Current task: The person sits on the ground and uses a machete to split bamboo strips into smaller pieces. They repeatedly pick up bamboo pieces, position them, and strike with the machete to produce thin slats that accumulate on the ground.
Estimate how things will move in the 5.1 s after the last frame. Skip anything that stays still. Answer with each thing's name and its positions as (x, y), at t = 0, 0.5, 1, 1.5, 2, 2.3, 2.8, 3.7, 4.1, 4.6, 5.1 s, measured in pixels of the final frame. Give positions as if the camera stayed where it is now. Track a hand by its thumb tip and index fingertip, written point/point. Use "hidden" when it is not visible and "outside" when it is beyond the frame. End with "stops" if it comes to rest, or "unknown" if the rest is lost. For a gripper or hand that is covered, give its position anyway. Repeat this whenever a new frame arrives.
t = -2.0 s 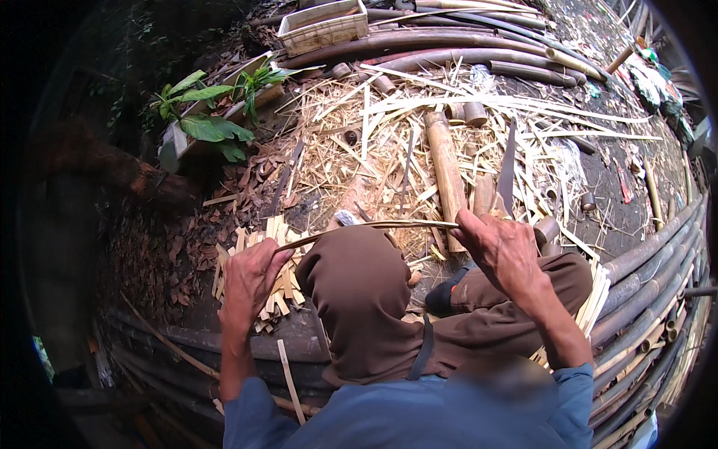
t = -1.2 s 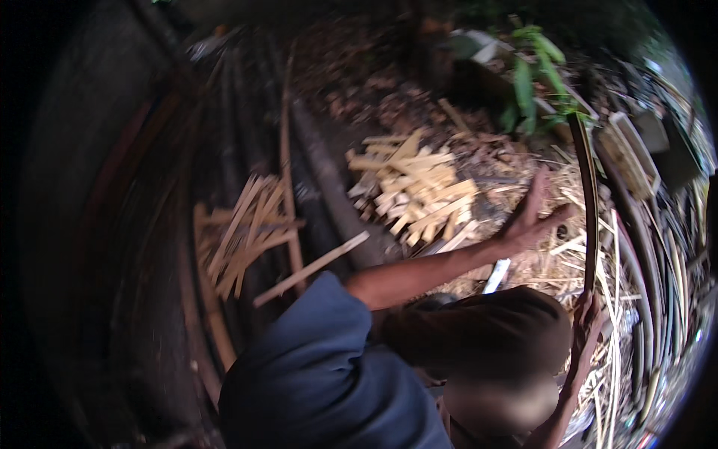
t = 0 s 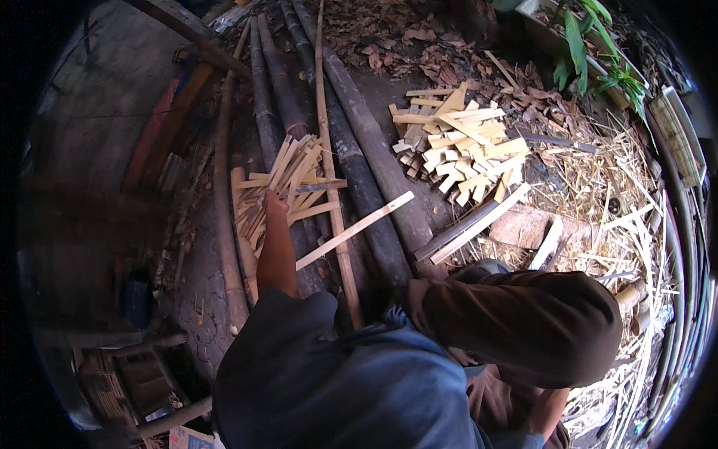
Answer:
machete with black handle: (544, 248) (544, 248) (544, 248) (540, 263) (558, 270) (558, 270) (553, 278) (566, 283) (569, 258) (555, 268) (569, 218)
bamboo strip with dark skin: (480, 224) (480, 224) (480, 224) (488, 206) (498, 202) (525, 214) (540, 185) (580, 196) (588, 205) (591, 198) (583, 197)
left hand: (271, 183)/(272, 187) (344, 228)/(328, 215) (431, 206)/(432, 189) (471, 225)/(465, 206) (484, 214)/(482, 213) (522, 212)/(523, 215) (500, 128)/(514, 140) (583, 128)/(581, 139) (595, 146)/(584, 158) (596, 133)/(600, 138) (595, 140)/(582, 136)
right hand: (566, 323)/(565, 323) (557, 333)/(554, 334) (532, 297)/(531, 305) (500, 285)/(517, 288) (525, 287)/(524, 294) (525, 280)/(517, 288) (523, 280)/(516, 282) (541, 277)/(533, 281) (543, 257)/(535, 264) (529, 270)/(518, 274) (540, 246)/(536, 247)

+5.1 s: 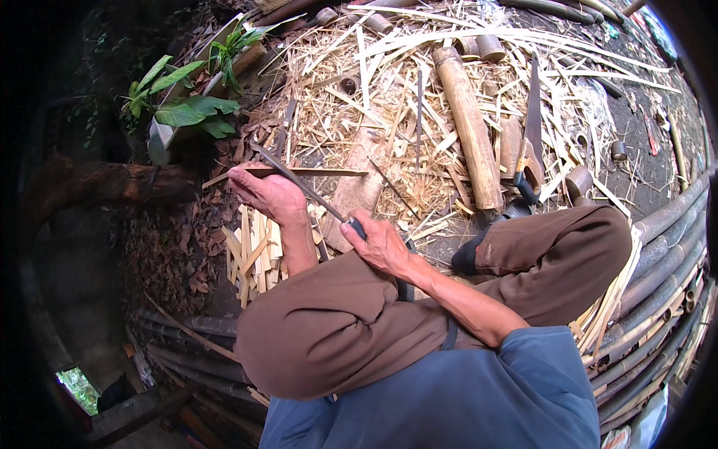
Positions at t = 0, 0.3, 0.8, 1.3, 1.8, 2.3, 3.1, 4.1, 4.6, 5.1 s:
machete with black handle: (317, 199) (386, 189) (378, 130) (370, 147) (361, 168) (360, 173) (337, 157) (347, 197) (336, 199) (295, 201)
bamboo strip with dark skin: (301, 172) (301, 165) (309, 155) (350, 175) (365, 181) (365, 183) (358, 177) (309, 200) (304, 189) (306, 190)
left hand: (229, 174)/(239, 169) (236, 160)/(251, 155) (286, 138)/(297, 121) (327, 165)/(352, 163) (347, 173)/(371, 175) (348, 173)/(372, 176) (344, 172)/(365, 176) (271, 204)/(287, 215) (240, 198)/(254, 205) (243, 201)/(260, 205)
right hand: (352, 225)/(360, 221) (398, 210)/(407, 217) (398, 190)/(401, 156) (389, 185)/(372, 167) (381, 191)/(383, 218) (380, 194)/(380, 220) (367, 205)/(357, 170) (361, 223)/(370, 194) (350, 226)/(356, 217) (335, 216)/(345, 219)

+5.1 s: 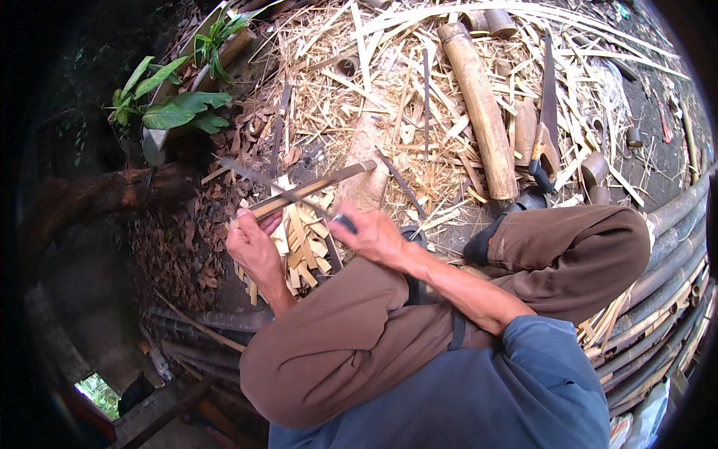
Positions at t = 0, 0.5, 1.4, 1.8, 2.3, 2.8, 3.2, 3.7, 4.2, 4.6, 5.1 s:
machete with black handle: (297, 200) (363, 181) (381, 185) (365, 190) (399, 190) (384, 122) (426, 135) (387, 145) (367, 156) stops
bamboo strip with dark skin: (307, 190) (310, 188) (311, 187) (302, 186) (306, 188) (310, 165) (306, 145) (329, 156) (355, 147) (360, 144) (361, 144)
left hand: (241, 209)/(259, 210) (237, 211)/(255, 213) (241, 214)/(258, 213) (241, 190)/(236, 181) (244, 194)/(237, 183) (277, 134)/(283, 127) (270, 131)/(270, 123) (294, 142)/(328, 139) (341, 147)/(372, 150) (344, 145)/(372, 148) (344, 143)/(376, 139)
right hand: (341, 214)/(352, 214) (371, 198)/(379, 198) (402, 206)/(412, 206) (394, 214)/(403, 215) (412, 210)/(419, 211) (406, 181)/(411, 170) (439, 191)/(441, 160) (422, 203)/(415, 174) (407, 208)/(393, 180) stops

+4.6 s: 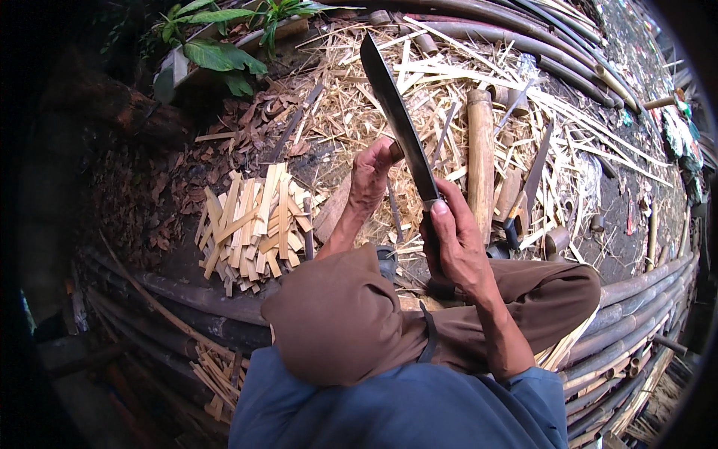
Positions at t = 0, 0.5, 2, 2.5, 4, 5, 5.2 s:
machete with black handle: (414, 157) (416, 156) (412, 147) (422, 140) (428, 127) (398, 160) (398, 169)
bamboo strip with dark skin: (395, 153) (397, 153) (401, 154) (403, 169) (423, 124) (410, 132) (404, 133)
left hand: (386, 148)/(399, 161) (389, 146)/(406, 155) (332, 175)/(327, 163) (427, 125)/(430, 106) (453, 95)/(442, 92) (441, 87)/(429, 84) (439, 87)/(425, 91)
right hand: (436, 204)/(424, 184) (433, 205)/(426, 182) (425, 183)/(422, 168) (422, 175)/(426, 170) (444, 159)/(446, 159) (399, 185)/(402, 185) (400, 197)/(401, 194)

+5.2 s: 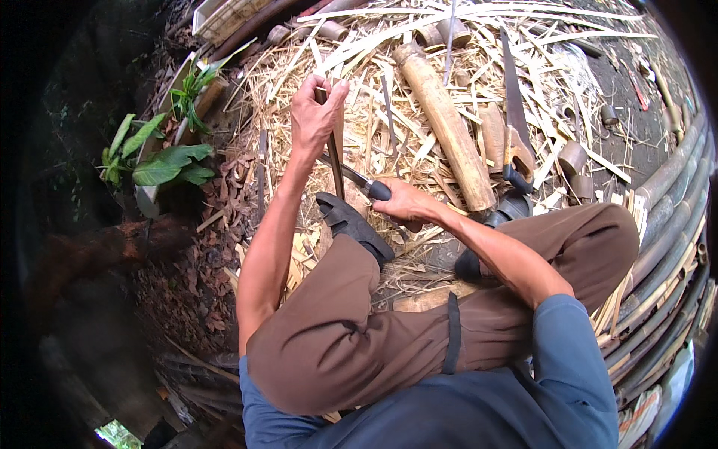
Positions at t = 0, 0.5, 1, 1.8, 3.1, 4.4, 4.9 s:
machete with black handle: (359, 180) (367, 181) (357, 202) (342, 222) (363, 234) (297, 280) (293, 280)
bamboo strip with dark skin: (333, 152) (323, 147) (321, 162) (272, 203) (265, 242) (283, 261) (282, 256)
pale thin bamboo slat: (340, 135) (362, 132) (331, 141) (377, 150) stops
left hand: (336, 83)/(328, 96) (314, 91)/(319, 113) (294, 97)/(298, 115) (206, 169)/(218, 176) (295, 231)/(285, 220) (240, 290)/(254, 284) (235, 289)/(249, 283)
right hand: (374, 207)/(377, 200) (387, 207)/(387, 194) (373, 223)/(375, 216) (367, 237)/(380, 245) (385, 244)/(391, 246) (340, 287)/(347, 275) (339, 280)/(346, 267)

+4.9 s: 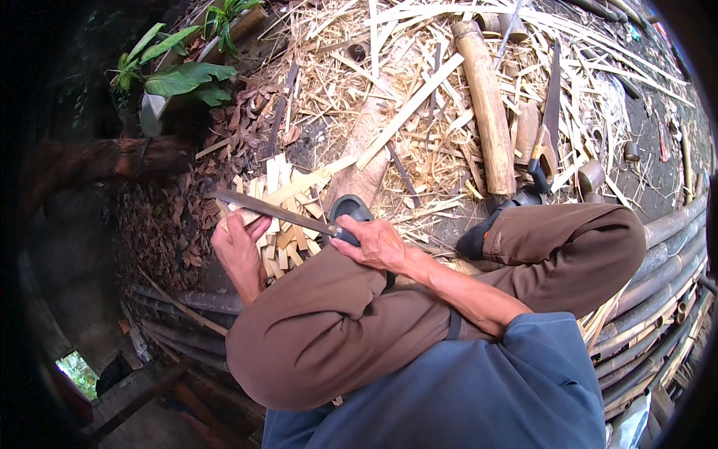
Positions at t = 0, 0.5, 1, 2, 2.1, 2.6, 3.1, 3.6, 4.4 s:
machete with black handle: (297, 219) (353, 187) (348, 196) (350, 177) (377, 196) (378, 202) (378, 202) (379, 199) (392, 176)
bamboo strip with dark skin: (292, 190) (282, 194) (282, 188) (252, 292) (276, 300) (345, 243) (282, 150) (245, 172) (299, 173)
pale thin bamboo slat: (409, 111) (409, 111) (409, 111) (409, 111) (409, 111) (414, 105) (287, 149) (243, 173) (300, 173)
left hand: (230, 216)/(246, 213) (229, 216)/(243, 212) (227, 201)/(240, 200) (300, 219)/(295, 223) (314, 234)/(306, 233) (335, 250)/(332, 245) (247, 131)/(254, 117) (206, 186)/(199, 185) (273, 177)/(284, 167)
right hand: (345, 230)/(353, 219) (370, 209)/(382, 205) (375, 214)/(385, 209) (402, 210)/(409, 203) (409, 206)/(417, 196) (388, 132)/(393, 136) (377, 183)/(377, 163) (397, 225)/(408, 205) (396, 201)/(405, 205)

